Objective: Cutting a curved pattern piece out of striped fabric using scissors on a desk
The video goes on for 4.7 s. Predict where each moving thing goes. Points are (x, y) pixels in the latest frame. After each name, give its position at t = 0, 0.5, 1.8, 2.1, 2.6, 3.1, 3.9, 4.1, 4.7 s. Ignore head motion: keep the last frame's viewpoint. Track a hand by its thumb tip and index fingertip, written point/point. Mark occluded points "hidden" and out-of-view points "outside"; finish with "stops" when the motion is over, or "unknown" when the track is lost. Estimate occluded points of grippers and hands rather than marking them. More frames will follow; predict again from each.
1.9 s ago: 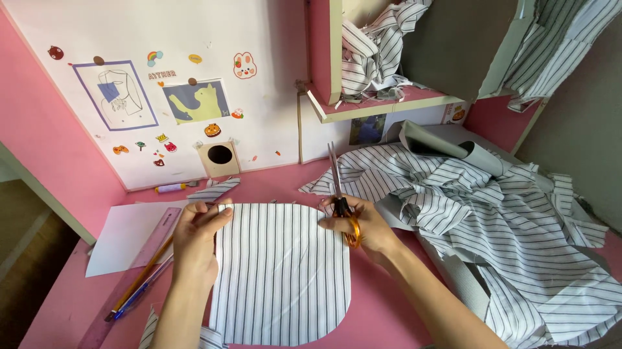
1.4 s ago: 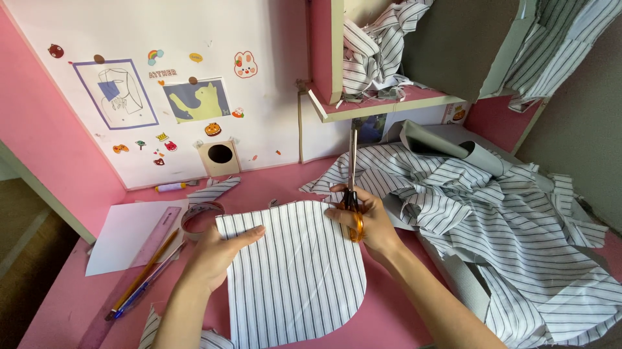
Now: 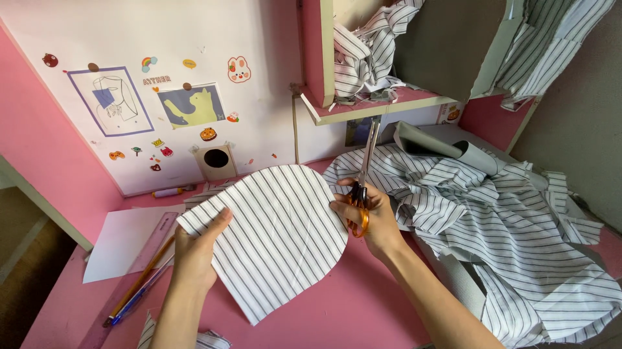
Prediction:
curved striped fabric piece: (272, 236) (282, 272) (265, 206) (268, 204) (256, 198) (239, 177) (296, 316) (296, 318) (297, 294)
orange-handled scissors: (361, 189) (359, 193) (350, 203) (343, 206) (338, 209) (346, 197) (327, 232) (322, 239) (318, 227)
left hand: (229, 211)/(224, 210) (253, 232)/(241, 236) (236, 225)/(235, 216) (234, 218)/(238, 211) (249, 234)/(240, 202) (244, 220)/(227, 197) (257, 247)/(294, 253) (292, 274)/(286, 281) (292, 257)/(286, 267)
right hand: (333, 208)/(339, 186) (333, 211)/(336, 197) (326, 221)/(330, 204) (324, 232)/(332, 205) (319, 241)/(318, 221) (330, 200)/(326, 200) (316, 269)/(312, 256) (309, 273)/(309, 260) (321, 251)/(312, 224)

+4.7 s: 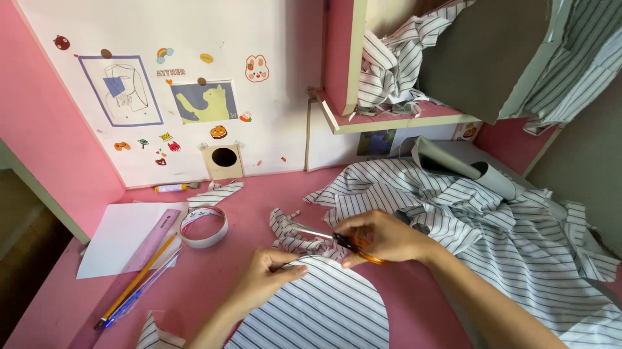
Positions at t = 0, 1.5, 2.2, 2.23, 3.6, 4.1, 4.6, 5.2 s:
curved striped fabric piece: (311, 312) (316, 317) (315, 318) (314, 319) (308, 325) stops
orange-handled scissors: (340, 239) (355, 270) (355, 272) (355, 273) (361, 272) stops
left hand: (307, 269)/(300, 280) (316, 275)/(320, 277) (314, 274)/(296, 289) (314, 274)/(299, 288) (312, 284)/(309, 291) (313, 282)/(310, 289) (312, 282)/(309, 290) (313, 293)/(305, 301)
right hand: (343, 268)/(332, 235) (364, 300)/(338, 278) (359, 302)/(337, 278) (359, 302)/(337, 277) (376, 303)/(346, 276) (371, 304)/(342, 278) (371, 303)/(344, 277) (376, 305)/(356, 286)

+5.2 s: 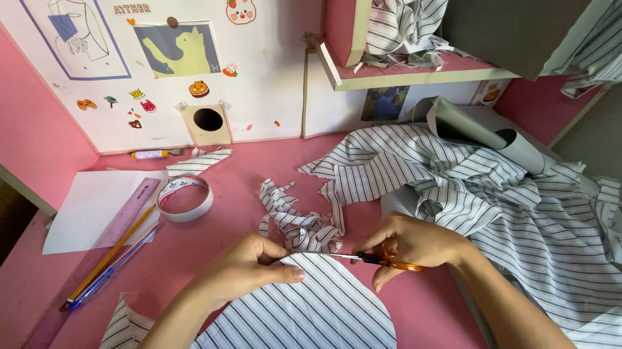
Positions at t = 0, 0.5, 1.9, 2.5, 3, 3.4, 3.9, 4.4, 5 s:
left hand: (305, 276)/(296, 284) (305, 277)/(289, 294) (308, 282)/(270, 288) (311, 292)/(270, 290) (311, 293)/(263, 283) (307, 273)/(273, 284) (306, 276)/(286, 286) (306, 278)/(278, 288) (303, 279)/(284, 291)
right hand: (374, 291)/(352, 269) (376, 292)/(359, 272) (371, 298)/(347, 273) (381, 302)/(357, 279) (384, 296)/(360, 268) (375, 292)/(374, 266) (372, 293)/(360, 270) (372, 297)/(359, 274) (366, 296)/(353, 272)

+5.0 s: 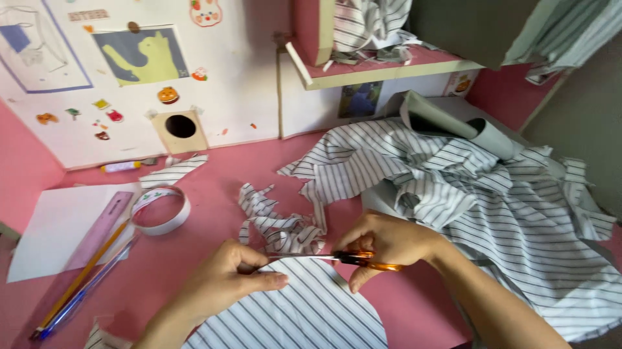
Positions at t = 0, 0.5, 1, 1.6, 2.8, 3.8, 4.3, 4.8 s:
orange-handled scissors: (340, 257) (343, 260) (343, 261) (339, 261) (339, 260) (338, 261) (339, 263) (342, 223)
left hand: (288, 281)/(269, 294) (287, 287)/(242, 287) (290, 288)/(261, 297) (290, 282)/(290, 281) (287, 281)/(277, 288) (289, 282)/(279, 290) (292, 287)/(270, 297) (290, 273)/(293, 264)
right hand: (351, 293)/(337, 270) (360, 295)/(341, 271) (359, 297)/(346, 274) (355, 295)/(330, 267) (353, 298)/(339, 275) (350, 298)/(331, 272) (352, 301)/(351, 277) (343, 258)/(334, 239)

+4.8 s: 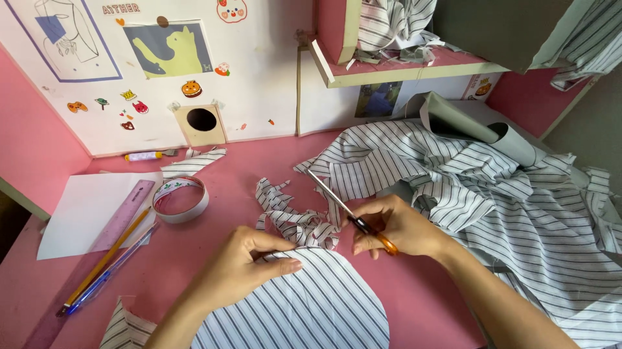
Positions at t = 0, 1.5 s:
curved striped fabric piece: (294, 308) (315, 307)
orange-handled scissors: (355, 219) (343, 225)
left hand: (302, 266)/(305, 257) (316, 258)/(325, 250)
right hand: (355, 253)/(346, 235) (338, 257)/(326, 239)

